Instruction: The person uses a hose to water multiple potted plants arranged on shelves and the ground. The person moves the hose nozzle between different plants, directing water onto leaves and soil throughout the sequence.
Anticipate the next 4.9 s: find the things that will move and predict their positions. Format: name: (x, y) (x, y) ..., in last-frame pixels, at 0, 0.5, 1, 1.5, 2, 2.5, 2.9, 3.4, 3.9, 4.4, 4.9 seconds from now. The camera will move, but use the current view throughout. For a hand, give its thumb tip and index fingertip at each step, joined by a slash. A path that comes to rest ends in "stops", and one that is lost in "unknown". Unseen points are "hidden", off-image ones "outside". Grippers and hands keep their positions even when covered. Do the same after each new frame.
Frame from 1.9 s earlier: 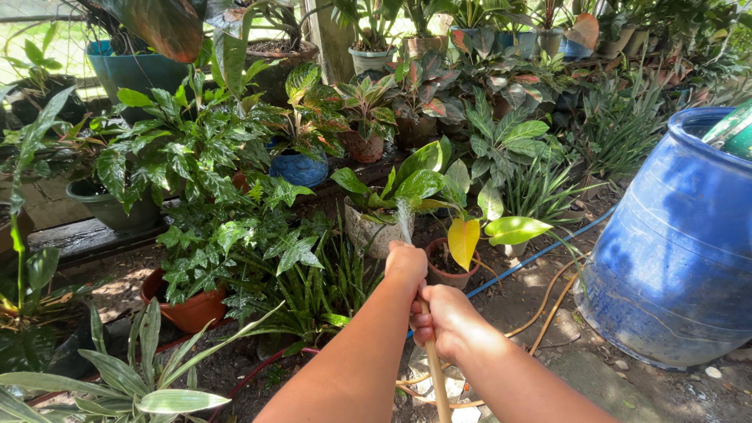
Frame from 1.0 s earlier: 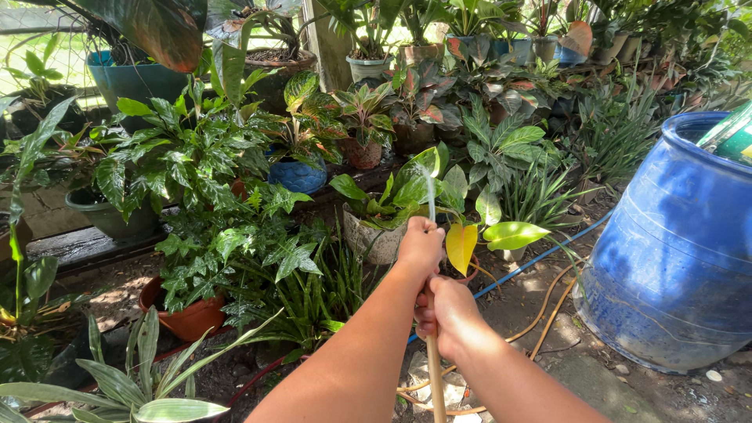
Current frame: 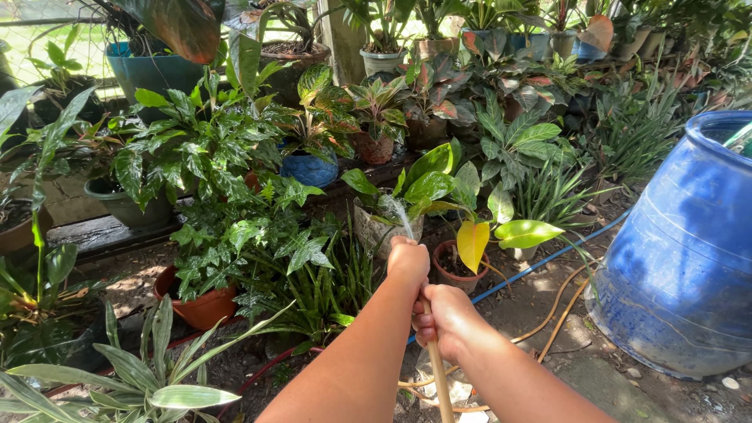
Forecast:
tan garden hose: (438, 371) (451, 361) (482, 351) (497, 337) (481, 319) (471, 299) (471, 285) (462, 298) (469, 301) (462, 314) (452, 346)
left hand: (423, 248)/(413, 246) (443, 240)/(433, 238) (475, 242)/(468, 240) (476, 233)/(469, 234) (445, 226)/(434, 226) (466, 203)/(458, 204) (461, 196)/(453, 196) (436, 215)/(427, 215) (429, 205)/(416, 205) (430, 225)/(419, 223) (424, 246)/(413, 243)
right hand: (420, 285)/(423, 302) (437, 277)/(444, 293) (481, 270)/(479, 282) (486, 268)/(491, 276) (463, 256)/(467, 260) (466, 226)/(465, 236) (464, 222)/(466, 229) (447, 234)/(451, 243) (446, 237)/(454, 246) (447, 248)/(453, 258) (435, 272)/(438, 285)

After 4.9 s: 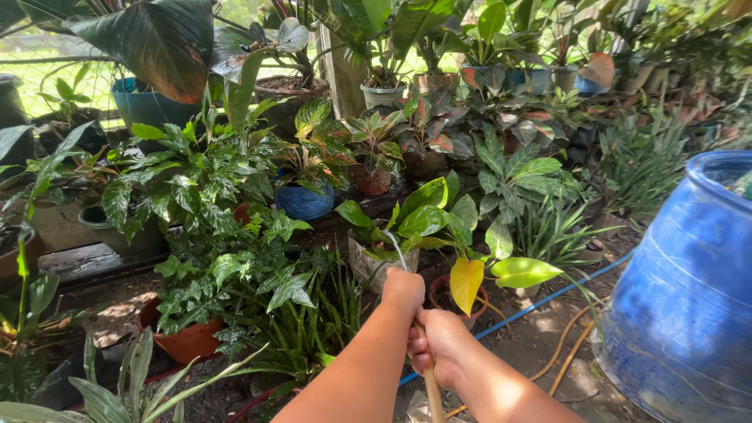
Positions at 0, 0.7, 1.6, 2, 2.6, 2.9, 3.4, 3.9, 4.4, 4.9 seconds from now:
tan garden hose: (432, 390) outside outside outside outside outside outside outside outside (426, 404)
left hand: (409, 282)/(400, 278) (423, 300)/(417, 297) (465, 311)/(449, 299) (476, 312)/(466, 305) (520, 310)/(505, 301) (505, 303)/(493, 296) (473, 283)/(461, 280) (432, 284)/(419, 280) (406, 289)/(394, 286) (419, 275)/(408, 263)
right hand: (415, 311)/(416, 325) (415, 342)/(417, 355) (454, 352)/(448, 367) (465, 356)/(461, 374) (494, 358)/(488, 372) (491, 356)/(485, 369) (464, 340)/(460, 354) (430, 335)/(422, 347) (403, 336)/(402, 353) (413, 315)/(412, 331)

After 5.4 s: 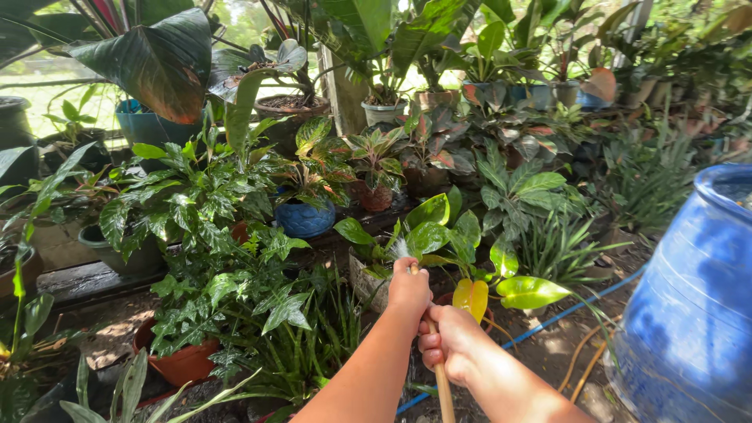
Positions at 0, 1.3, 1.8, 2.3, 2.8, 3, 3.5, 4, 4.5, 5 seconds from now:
tan garden hose: (443, 388) (459, 346) (426, 323) (426, 311) (427, 301) (428, 302) (428, 302) (425, 288) (446, 272) (439, 270)
left hand: (425, 271)/(415, 261) (430, 255)/(423, 251) (409, 250)/(406, 247) (406, 249)/(411, 255) (414, 249)/(416, 254) (417, 248)/(418, 252) (420, 250)/(418, 251) (406, 217)/(400, 221) (423, 221)/(436, 230) (422, 213)/(424, 225)
right hand: (429, 309)/(427, 318) (442, 281)/(441, 288) (426, 253)/(414, 264) (400, 238)/(395, 253) (406, 238)/(403, 246) (407, 240)/(403, 252) (408, 240)/(405, 256) (417, 235)/(409, 244) (427, 216)/(419, 225) (416, 214)/(408, 226)

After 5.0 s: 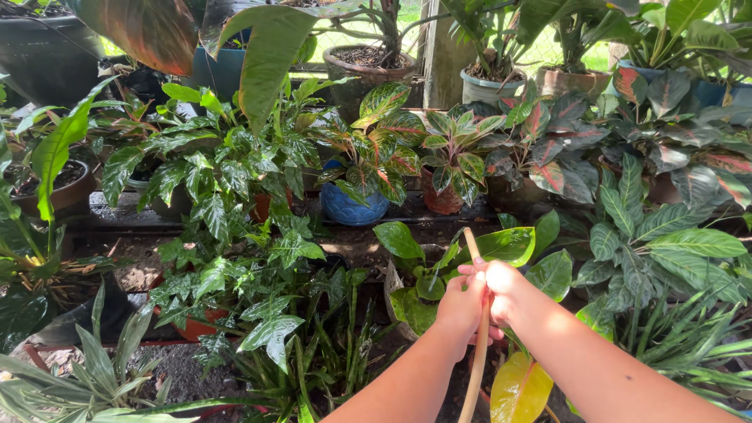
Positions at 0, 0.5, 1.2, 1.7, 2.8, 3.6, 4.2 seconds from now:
tan garden hose: (479, 358) (482, 358) (481, 360) (476, 355) (481, 333) (482, 299) (482, 296)
left hand: (479, 272)/(479, 285) (490, 274)/(484, 286) (486, 274)/(483, 284) (478, 272)/(477, 277) (475, 242)/(451, 235) (491, 179)/(482, 162) (508, 179)/(503, 166)
right hand: (477, 257)/(460, 269) (487, 266)/(467, 275) (483, 264)/(464, 274) (477, 264)/(461, 274) (478, 249)/(477, 266) (484, 217)/(488, 231) (492, 224)/(491, 232)

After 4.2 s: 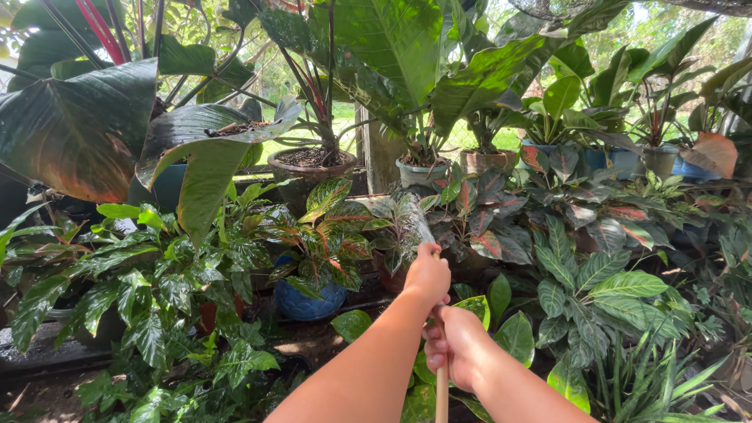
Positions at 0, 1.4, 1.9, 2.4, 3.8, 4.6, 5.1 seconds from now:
tan garden hose: (442, 385) (433, 384) (426, 387) (423, 392) (436, 396) (432, 409) (434, 411)
left hand: (443, 261)/(437, 249) (437, 265)/(434, 256) (422, 252)/(415, 243) (424, 265)/(421, 255) (424, 277)/(414, 261) (427, 280)/(421, 272) (432, 277)/(425, 270)
right hand: (435, 309)/(435, 318) (427, 311)/(423, 321) (416, 305)/(415, 321) (416, 318)/(411, 325) (424, 323)/(421, 336) (424, 336)/(419, 350) (428, 334)/(422, 349)

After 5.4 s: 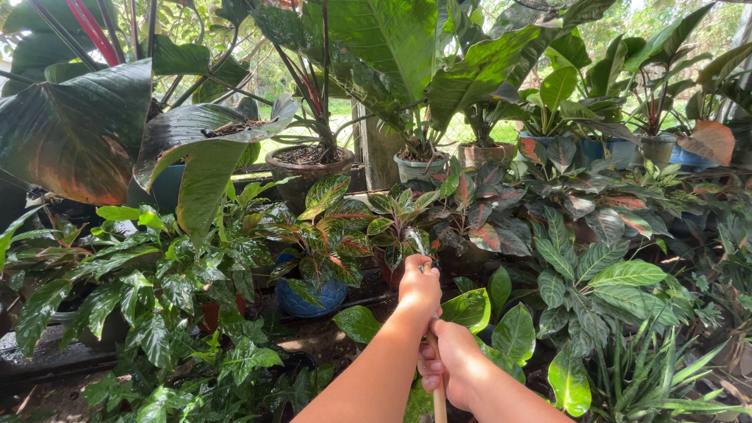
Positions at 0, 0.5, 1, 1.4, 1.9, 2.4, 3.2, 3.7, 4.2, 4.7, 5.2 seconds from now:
tan garden hose: (439, 402) (439, 402) (439, 399) (442, 392) (439, 397) (430, 385) (421, 405) (437, 398) stops
left hand: (435, 270)/(428, 262) (433, 268)/(427, 261) (436, 263)/(430, 254) (449, 256)/(444, 245) (450, 273)/(444, 263) (430, 245)/(423, 236) (417, 271)/(412, 265) (432, 263)/(427, 256) stops
right hand: (432, 323)/(426, 339) (430, 322)/(427, 340) (430, 316)/(427, 335) (435, 309)/(433, 328) (433, 322)/(428, 339) (423, 299)/(421, 320) (413, 328)/(405, 338) (427, 317)/(423, 333) stops

